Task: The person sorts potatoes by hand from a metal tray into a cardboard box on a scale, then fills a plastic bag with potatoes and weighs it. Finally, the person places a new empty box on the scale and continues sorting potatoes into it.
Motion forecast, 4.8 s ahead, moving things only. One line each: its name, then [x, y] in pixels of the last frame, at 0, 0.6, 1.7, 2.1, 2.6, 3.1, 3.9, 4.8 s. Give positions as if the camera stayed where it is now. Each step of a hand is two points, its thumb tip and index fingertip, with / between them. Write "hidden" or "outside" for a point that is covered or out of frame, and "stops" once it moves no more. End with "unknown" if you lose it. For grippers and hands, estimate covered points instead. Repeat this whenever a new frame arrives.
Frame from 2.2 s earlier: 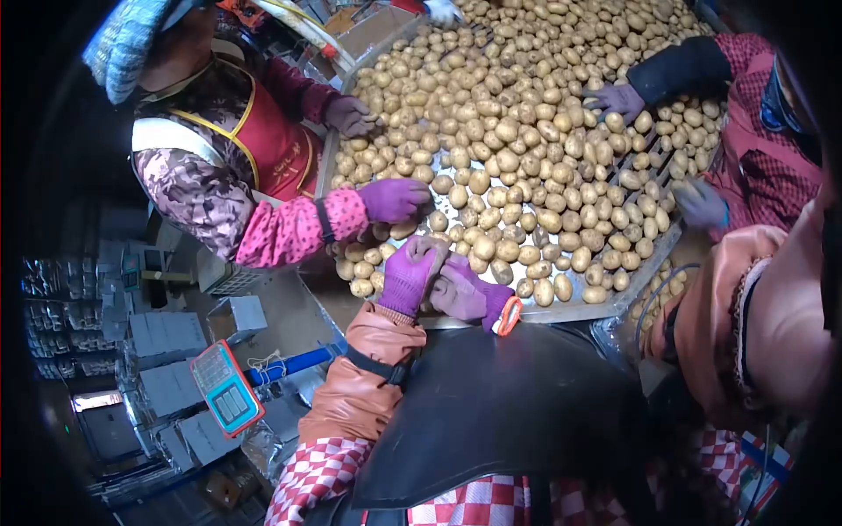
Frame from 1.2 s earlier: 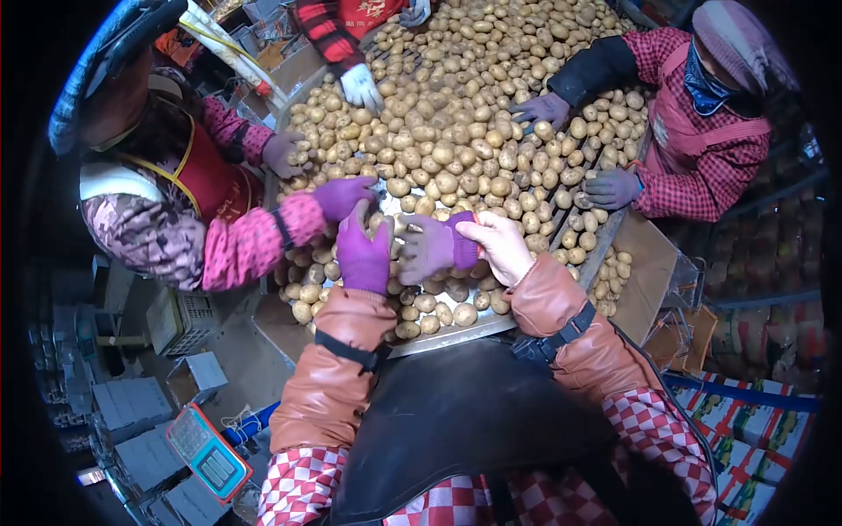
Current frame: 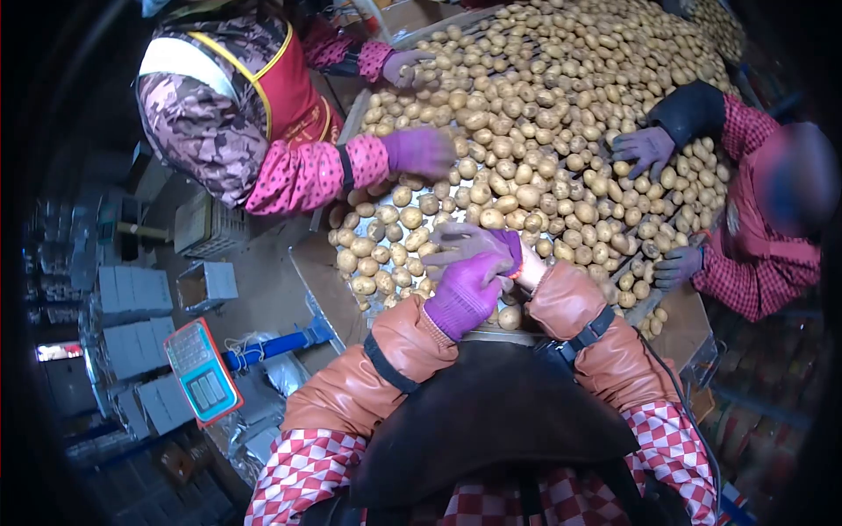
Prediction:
yellow potato: hidden hidden hidden hidden [451, 257] [502, 287] [508, 290] hidden
left hand: [505, 286]/[512, 269] [508, 296]/[517, 280] [390, 222]/[388, 214] [381, 225]/[377, 217] [465, 273]/[462, 238] [506, 299]/[499, 273] [516, 299]/[513, 270] [565, 333]/[581, 302]
right hand: [465, 238]/[434, 240] [446, 216]/[409, 230] [464, 202]/[447, 203] [471, 206]/[456, 210] [462, 248]/[458, 250] [506, 265]/[493, 284] [514, 274]/[500, 269] [575, 347]/[573, 344]

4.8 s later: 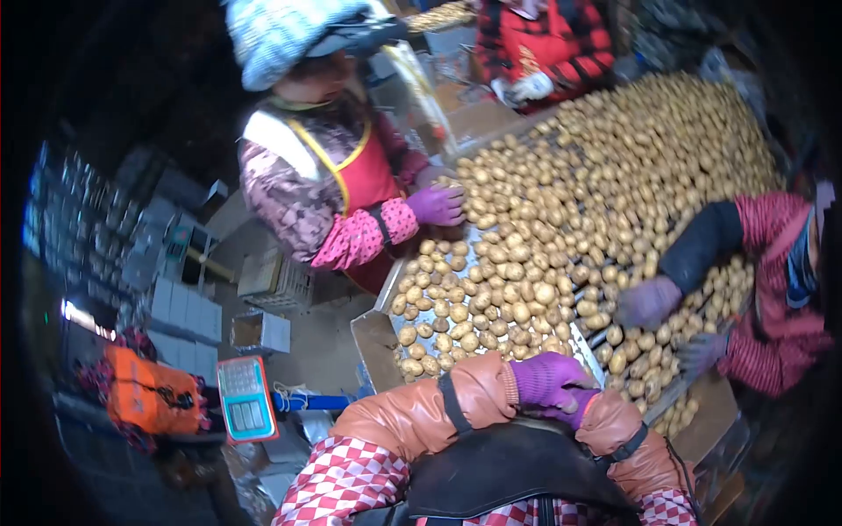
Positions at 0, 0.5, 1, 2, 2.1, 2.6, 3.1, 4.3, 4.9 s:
left hand: [572, 415]/[590, 390] [516, 401]/[522, 389] [477, 352]/[478, 340] [465, 361]/[469, 346] [480, 364]/[485, 347] [503, 349]/[513, 325] [469, 363]/[471, 341] [520, 359]/[524, 333] [491, 342]/[497, 316]
right hand: [585, 430]/[584, 428] [525, 428]/[522, 417] [525, 389]/[526, 375] [563, 315]/[570, 292] [559, 321]/[565, 298] [522, 385]/[526, 361] [532, 329]/[540, 302] [511, 347]/[511, 341] [584, 442]/[582, 428]

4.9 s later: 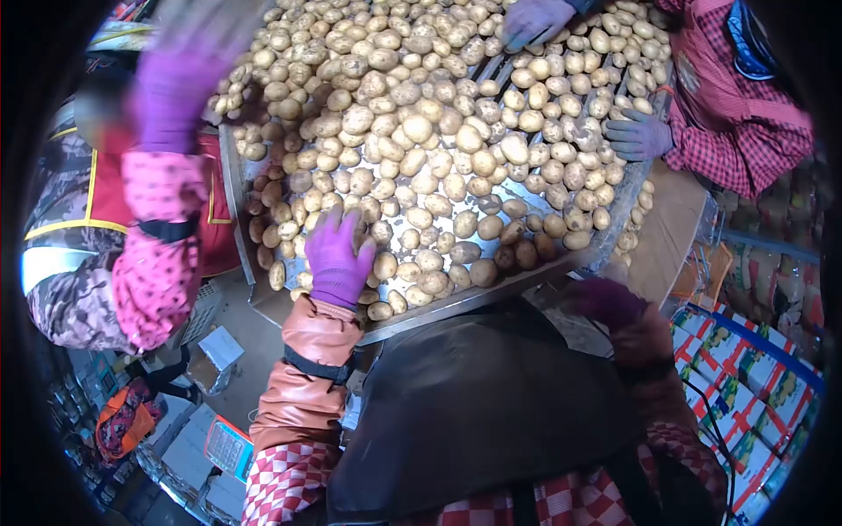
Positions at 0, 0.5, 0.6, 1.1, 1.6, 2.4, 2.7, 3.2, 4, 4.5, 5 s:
handful of potatoes: hidden hidden hidden hidden [543, 245] [513, 262] [501, 268] hidden hidden hidden hidden
left hand: [379, 244]/[365, 210] [352, 267]/[341, 248] [382, 279]/[373, 255] [355, 266]/[344, 247] [458, 258]/[450, 218] [456, 256]/[448, 242] [471, 260]/[455, 235] [543, 222]/[537, 192] [374, 287]/[359, 272] [340, 235]/[319, 223] [362, 267]/[349, 243]
right hand: [564, 301]/[552, 284] [555, 277]/[554, 258] [552, 262]/[554, 245] [531, 220]/[528, 206] [551, 227]/[541, 230] [494, 249]/[497, 246] [497, 282]/[490, 259] [646, 344]/[654, 332] [473, 249]/[460, 225] [406, 243]/[388, 219] [419, 230]/[406, 213]

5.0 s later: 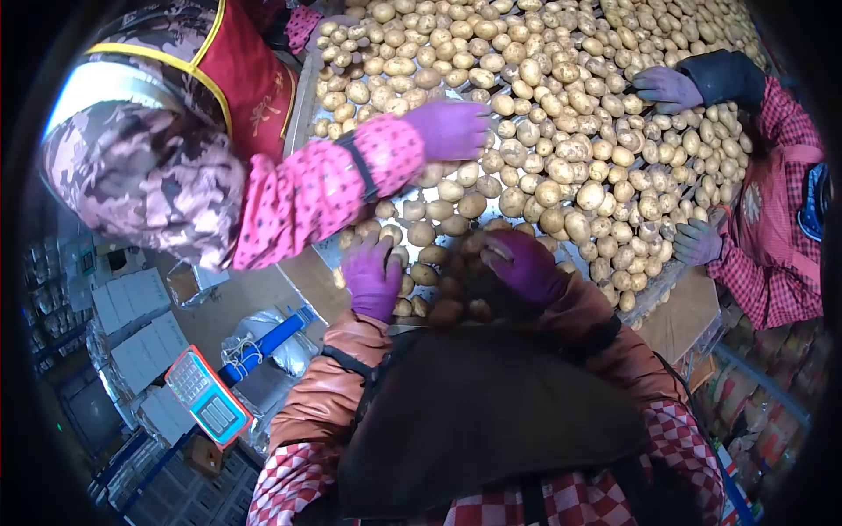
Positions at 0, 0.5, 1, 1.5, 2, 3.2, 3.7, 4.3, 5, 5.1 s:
handful of potatoes: hidden hidden hidden hidden hidden hidden hidden hidden [568, 298] [562, 330]
left hand: [406, 264]/[402, 236] [376, 262]/[369, 245] [425, 247]/[420, 211] [429, 296]/[435, 266] [383, 268]/[376, 253] [467, 175]/[469, 165] [486, 210]/[480, 196] [400, 231]/[389, 194] [455, 262]/[469, 231] [461, 281]/[477, 251]
right hand: [484, 258]/[477, 236] [462, 275]/[452, 243] [516, 298]/[511, 270] [480, 297]/[477, 272] [511, 264]/[515, 229] [518, 166]/[515, 161] [560, 242]/[547, 238] [560, 257]/[553, 243] [579, 276]/[553, 272] [575, 311]/[552, 303]

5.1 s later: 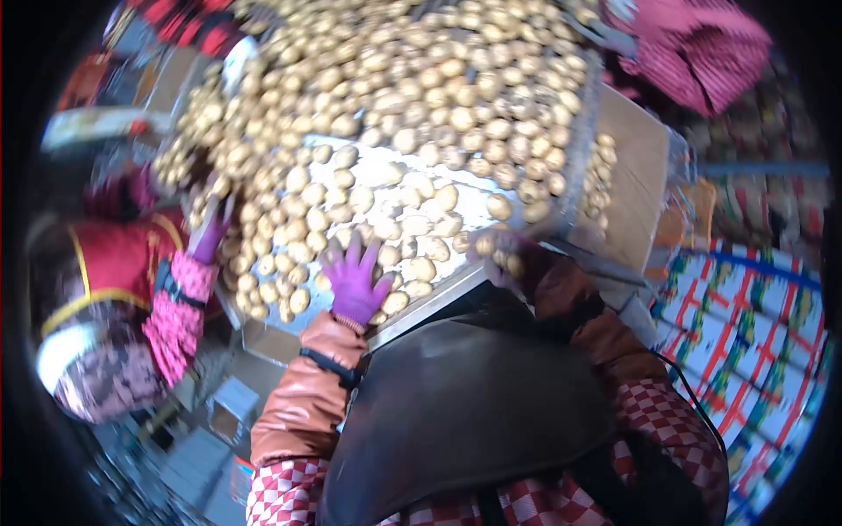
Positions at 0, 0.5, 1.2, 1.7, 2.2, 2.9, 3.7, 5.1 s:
handful of potatoes: [499, 254] [639, 341] hidden hidden hidden hidden hidden hidden
pair of yellow potatoes: hidden hidden hidden hidden hidden [345, 258] [425, 221] hidden
left hand: [382, 274]/[374, 241] [380, 271]/[375, 240] [343, 301]/[330, 287] [314, 290]/[299, 279] [312, 237]/[296, 220] [319, 265]/[311, 249] [378, 223]/[359, 191] [397, 273]/[385, 244]
right hand: [495, 229]/[474, 237] [644, 338]/[635, 330] [460, 237]/[461, 219] [357, 202]/[355, 180] [381, 255]/[363, 236] [366, 229]/[361, 229] [418, 222]/[402, 210] [503, 131]/[503, 111]

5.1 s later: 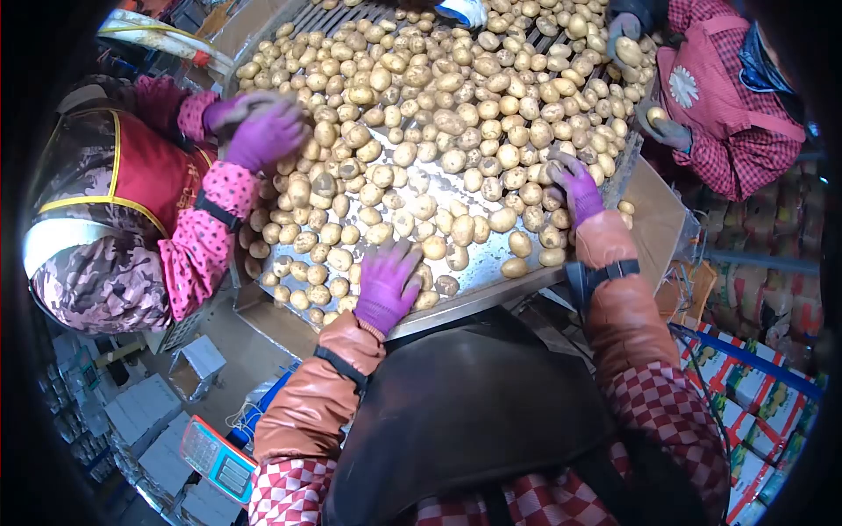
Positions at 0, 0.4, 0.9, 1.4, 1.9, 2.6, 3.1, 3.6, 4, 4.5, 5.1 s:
oval yellow potato: [553, 171] [497, 222] [467, 209] [502, 232] [489, 216] hidden hidden hidden hidden hidden hidden
left hand: [417, 278]/[414, 247] [361, 279]/[352, 252] [375, 290]/[368, 267] [379, 223]/[361, 206] [374, 291]/[362, 265] [313, 218]/[296, 201] [369, 299]/[357, 270] [392, 275]/[390, 246] [376, 291]/[375, 278] [318, 255]/[302, 239] [341, 250]/[329, 229]
right hand: [546, 176]/[550, 158] [512, 204]/[498, 198] [486, 193]/[468, 189] [520, 206]/[498, 210] [477, 228]/[478, 218] [433, 203]/[424, 179] [510, 206]/[492, 202] [554, 227]/[556, 211] [453, 245]/[450, 223] [406, 258]/[394, 221] [391, 176]/[384, 157]

